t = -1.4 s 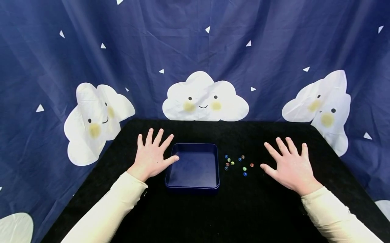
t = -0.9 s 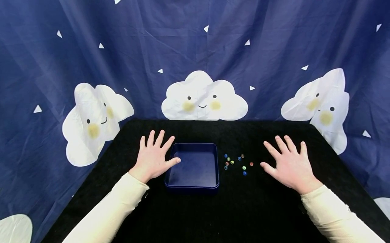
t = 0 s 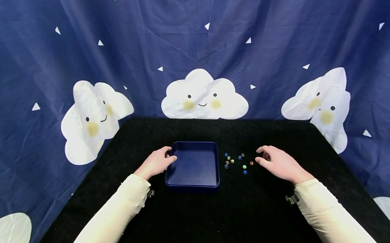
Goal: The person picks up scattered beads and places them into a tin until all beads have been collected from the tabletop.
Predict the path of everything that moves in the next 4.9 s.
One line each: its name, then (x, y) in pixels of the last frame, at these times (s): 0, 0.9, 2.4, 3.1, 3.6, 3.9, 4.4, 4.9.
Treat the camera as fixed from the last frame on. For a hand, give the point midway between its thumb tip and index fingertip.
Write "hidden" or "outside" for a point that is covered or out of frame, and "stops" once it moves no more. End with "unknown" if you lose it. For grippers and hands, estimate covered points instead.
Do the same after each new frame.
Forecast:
red marble: (252, 163) (250, 162) (209, 151) (178, 151) stops
right hand: (257, 156) (251, 164) (217, 155) (219, 156) (234, 152) (243, 151) (242, 155) (244, 158)

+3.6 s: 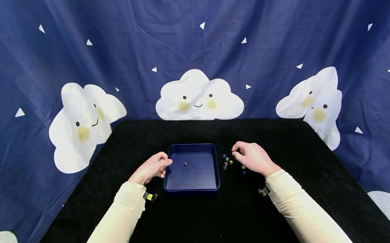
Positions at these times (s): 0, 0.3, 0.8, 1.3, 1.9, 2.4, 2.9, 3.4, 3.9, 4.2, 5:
dark brownish marble: (241, 155) (241, 155) (241, 155) (242, 157) (238, 155) (223, 157) (218, 160) (187, 162) stops
right hand: (233, 153) (242, 152) (240, 155) (242, 158) (238, 157) (222, 160) (215, 163) (217, 163) (229, 159) (239, 156) (239, 159)

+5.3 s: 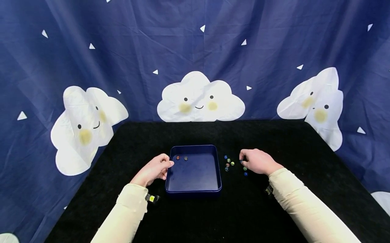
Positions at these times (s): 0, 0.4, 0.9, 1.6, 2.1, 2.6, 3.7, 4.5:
blue glass marble: (241, 161) (240, 160) (228, 162) (185, 157) stops
light green marble: (245, 169) (245, 169) (245, 169) (245, 169) (245, 169) (245, 169) (243, 165) (219, 169)
right hand: (242, 162) (240, 161) (228, 164) (218, 168) (230, 162) (242, 161) (243, 166) (219, 169)

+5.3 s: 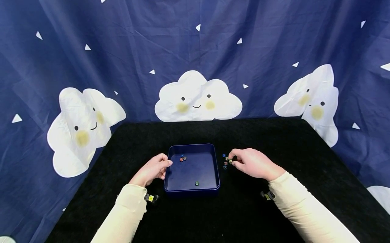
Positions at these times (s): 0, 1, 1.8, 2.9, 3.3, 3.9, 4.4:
deep blue marble: (244, 172) (244, 172) (240, 174) (213, 171) (194, 181) (194, 181) hidden
right hand: (231, 162) (244, 167) (240, 175) (214, 169) (220, 168) (237, 165) (234, 165)

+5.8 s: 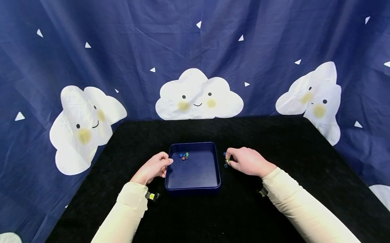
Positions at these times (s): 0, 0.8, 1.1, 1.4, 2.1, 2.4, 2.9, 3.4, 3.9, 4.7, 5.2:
yellow-green marble: (227, 161) (208, 165) (176, 154) stops
pale swirled marble: (227, 157) (227, 157) (227, 157) (227, 157) (227, 157) (228, 157) (230, 164) (230, 162) (225, 160) (210, 166) (184, 159)
right hand: (228, 162) (209, 164) (209, 162) (216, 161) (231, 157) (229, 160) (230, 165) (230, 163) (225, 162) (210, 167) (209, 166)

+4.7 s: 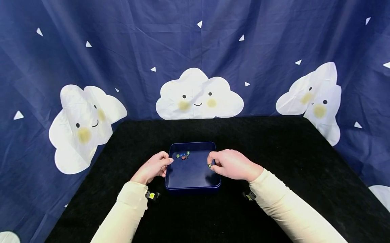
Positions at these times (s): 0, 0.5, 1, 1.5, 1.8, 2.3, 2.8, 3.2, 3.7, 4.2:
pale swirled marble: (210, 165) (184, 159) stops
blue swirled marble: (222, 152) (222, 152) (222, 152) (222, 152) (222, 152) (226, 154) (225, 153) (221, 153) (210, 160) (201, 175)
right hand: (210, 167) (209, 165) (221, 158) (228, 153) (224, 152) (226, 156) (225, 153) (220, 154) (208, 161) (205, 165)

